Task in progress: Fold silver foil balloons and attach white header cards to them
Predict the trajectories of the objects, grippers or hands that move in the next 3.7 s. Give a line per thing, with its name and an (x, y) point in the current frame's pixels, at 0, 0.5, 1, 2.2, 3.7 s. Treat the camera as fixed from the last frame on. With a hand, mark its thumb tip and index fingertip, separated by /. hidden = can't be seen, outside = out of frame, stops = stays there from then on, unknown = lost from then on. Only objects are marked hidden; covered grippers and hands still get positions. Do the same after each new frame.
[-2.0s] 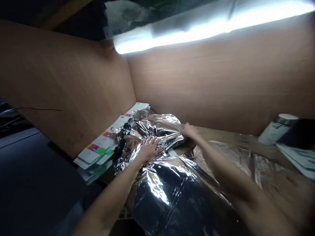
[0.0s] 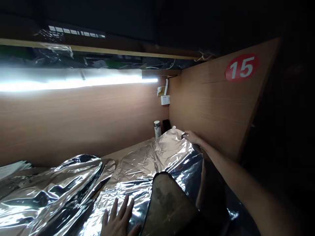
large silver foil balloon: (143, 167) (143, 169) (136, 174) (143, 169) (154, 168)
left hand: (140, 223)/(133, 200) (145, 209)/(139, 191) (87, 214)/(86, 197) (116, 201)/(120, 200) (220, 196)/(213, 197)
right hand: (180, 135)/(182, 135) (170, 162)/(172, 155) (134, 187)/(133, 175) (248, 233)/(245, 229) (241, 207)/(240, 190)

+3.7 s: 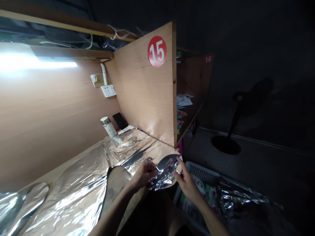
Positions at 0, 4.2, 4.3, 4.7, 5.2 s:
large silver foil balloon: (91, 177) (79, 171) stops
scalloped silver foil balloon: hidden hidden hidden outside (85, 217)

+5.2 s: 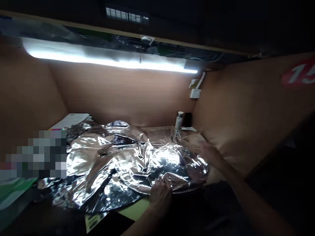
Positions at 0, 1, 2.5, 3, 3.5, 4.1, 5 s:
scalloped silver foil balloon: (160, 164) (153, 172) (162, 178) (174, 185) (173, 184) (157, 173) (164, 162)
left hand: (164, 185)/(166, 176) (142, 178)/(137, 163) (148, 208)/(157, 198) (161, 188)/(160, 169) (150, 193)/(148, 174) (148, 184)/(146, 173) (149, 164)/(143, 173)
right hand: (194, 151)/(193, 146) (171, 152)/(171, 144) (188, 169)/(182, 164) (206, 186)/(195, 178) (198, 162)/(196, 158) (149, 159)/(152, 149) unknown

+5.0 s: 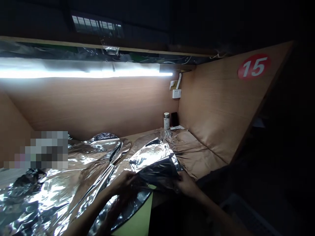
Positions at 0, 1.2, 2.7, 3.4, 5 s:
scalloped silver foil balloon: (155, 167) (153, 175) (161, 168) (165, 217) hidden
left hand: (140, 173)/(135, 184) (142, 181)/(139, 196) (151, 171)/(150, 170) (151, 200)/(154, 200) outside

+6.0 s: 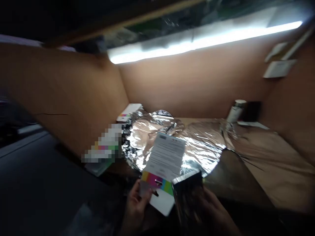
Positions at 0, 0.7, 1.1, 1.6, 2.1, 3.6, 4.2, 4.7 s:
scalloped silver foil balloon: (188, 200) (221, 231) (224, 232) (224, 211) (220, 231) hidden hidden hidden
white header card with colored stripe: (162, 170) (198, 160) (200, 160) (199, 167) (191, 183) (205, 182) (204, 172) (204, 172)
left hand: (148, 185)/(147, 180) (192, 174)/(189, 165) (198, 181)/(195, 170) (204, 194)/(202, 181) (182, 180)/(199, 166) (211, 168)/(209, 158) (212, 192)/(208, 179) (203, 185)/(198, 190)
right hand: (198, 189)/(191, 187) (226, 211)/(225, 222) (227, 213)/(224, 222) (231, 197)/(231, 201) (215, 202)/(211, 202) (198, 212)/(197, 196) (217, 204)/(209, 192) (214, 189)/(216, 191)

